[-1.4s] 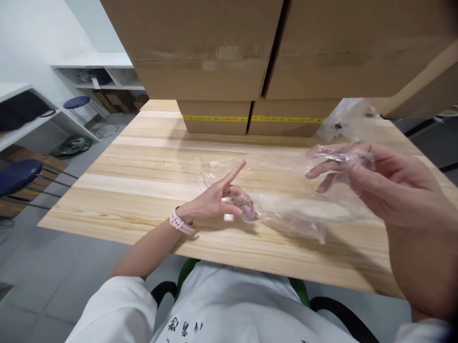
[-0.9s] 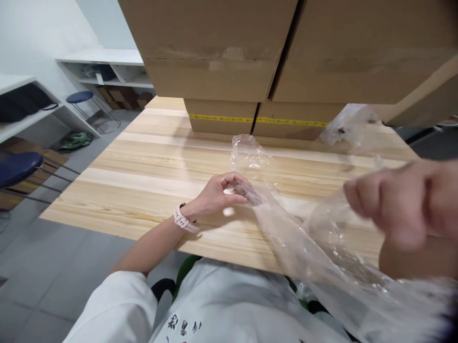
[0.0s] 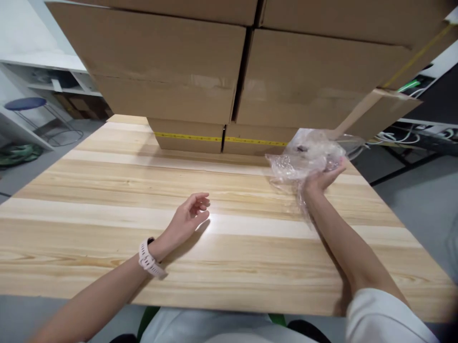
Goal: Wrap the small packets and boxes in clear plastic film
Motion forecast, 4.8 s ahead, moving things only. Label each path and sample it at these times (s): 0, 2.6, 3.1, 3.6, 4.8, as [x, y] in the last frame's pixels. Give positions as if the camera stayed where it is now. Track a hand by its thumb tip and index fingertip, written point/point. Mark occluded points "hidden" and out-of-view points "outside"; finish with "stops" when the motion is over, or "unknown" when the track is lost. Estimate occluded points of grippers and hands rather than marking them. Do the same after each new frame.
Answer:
clear plastic film sheet: [297, 170] [298, 154] stops
pale green foil packets: hidden [140, 128] [138, 131] [136, 134] [213, 199]
clear plastic film sheet: hidden hidden hidden [148, 145] [214, 210]
left hand: [209, 211]/[209, 196] [150, 160]/[147, 158] unknown
right hand: [319, 156]/[327, 144] [199, 221]/[191, 222] [166, 225]/[161, 229] [166, 222]/[166, 227] [218, 208]/[224, 178]

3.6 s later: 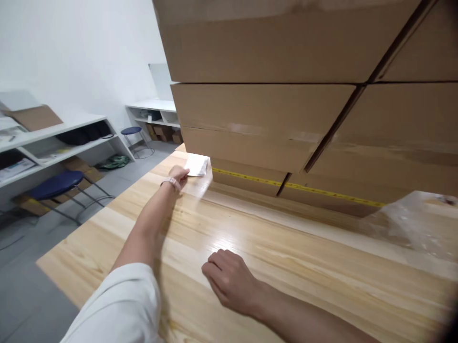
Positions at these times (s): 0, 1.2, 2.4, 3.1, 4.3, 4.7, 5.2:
pale green foil packets: [197, 165] [281, 280] [282, 275] [265, 266] outside [283, 335] outside
clear plastic film sheet: [203, 173] [270, 278] [299, 258] [253, 248] [301, 304] [301, 304] [295, 316]
left hand: [189, 168]/[188, 170] [278, 300]/[272, 251] [249, 269]/[244, 240] [200, 236]/[216, 221] [201, 246]/[224, 234] [282, 337]/[288, 279] [261, 333]/[289, 293]
right hand: [210, 274]/[209, 280] [283, 291]/[287, 237] [388, 243]/[385, 234] [297, 263]/[296, 260] outside [306, 286]/[297, 259] [299, 274]/[304, 282]

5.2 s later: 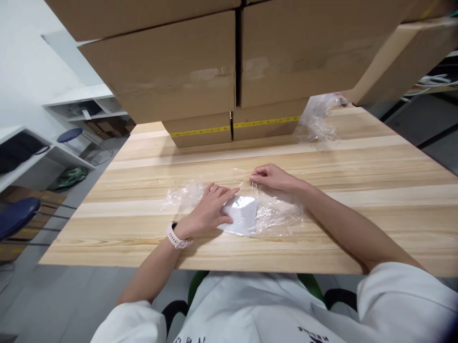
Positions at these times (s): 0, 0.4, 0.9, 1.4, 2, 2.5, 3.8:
pale green foil packets: [240, 214] [240, 212] [240, 198] [239, 192] [239, 188] [241, 191] [235, 211]
clear plastic film sheet: [254, 205] [256, 197] [277, 186] [274, 185] [264, 190] [261, 196] hidden
left hand: [234, 220]/[243, 190] [236, 218]/[241, 188] [237, 211]/[236, 217] [224, 200]/[231, 200] [213, 196]/[206, 172] [216, 193]/[214, 188] [235, 207]/[238, 196]
right hand: [247, 178]/[254, 184] [257, 168]/[265, 174] [295, 139]/[299, 146] [249, 187]/[255, 191] [234, 219]/[220, 215] [245, 196]/[236, 186] unknown

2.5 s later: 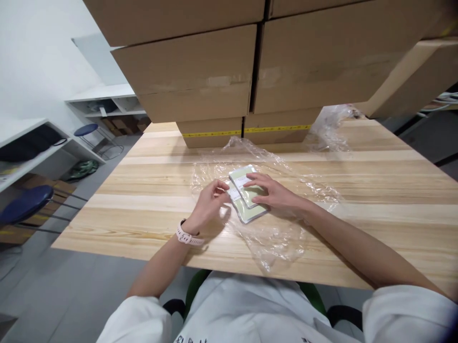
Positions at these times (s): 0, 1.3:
pale green foil packets: [248, 193] [243, 212]
left hand: [223, 193]/[222, 188] [243, 208]/[246, 198]

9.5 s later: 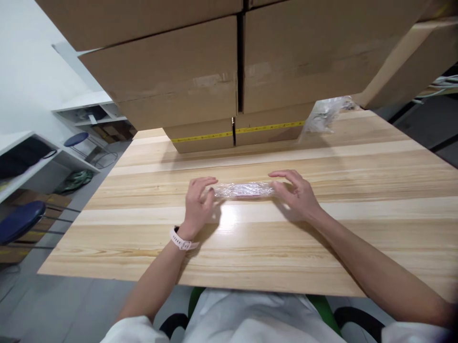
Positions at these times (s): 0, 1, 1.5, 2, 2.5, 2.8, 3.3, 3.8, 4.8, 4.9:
small red and white box: [245, 191] [252, 204] [246, 205] [245, 213] [242, 221] [249, 216] stops
clear plastic film sheet: [245, 191] [253, 209] [250, 207] [255, 204] [262, 205] [269, 202] [262, 201] [275, 211] [252, 224] [252, 224]
left hand: [212, 190]/[217, 182] [250, 213]/[256, 210] [245, 212]/[249, 195] [250, 222]/[246, 212] [251, 230]/[247, 223] [250, 236]/[246, 228] [246, 222]/[247, 225] [254, 175]/[255, 179] [197, 205]/[201, 206] [225, 209]/[234, 209]
right hand: [272, 184]/[267, 180] [253, 202]/[255, 192] [258, 194]/[259, 197] [268, 181]/[273, 183] [275, 178]/[279, 181] [292, 170]/[297, 174] [276, 198]/[290, 207] [273, 185]/[264, 181] [270, 185]/[261, 177] [270, 185]/[261, 177]

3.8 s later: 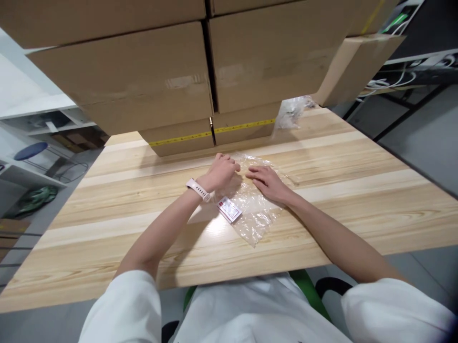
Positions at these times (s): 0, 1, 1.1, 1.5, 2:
small red and white box: [230, 210] [230, 210] [230, 210] [230, 212] [210, 216]
clear plastic film sheet: [254, 200] [233, 214] [233, 214] [233, 214] [243, 199]
left hand: [235, 172]/[237, 175] [182, 206]/[186, 206] [209, 206]/[218, 205] [227, 215]/[232, 212] [214, 224]/[212, 215]
right hand: [254, 178]/[245, 176] [251, 179]/[242, 173] [251, 179]/[243, 173] [251, 179]/[243, 173] [263, 170]/[258, 166]

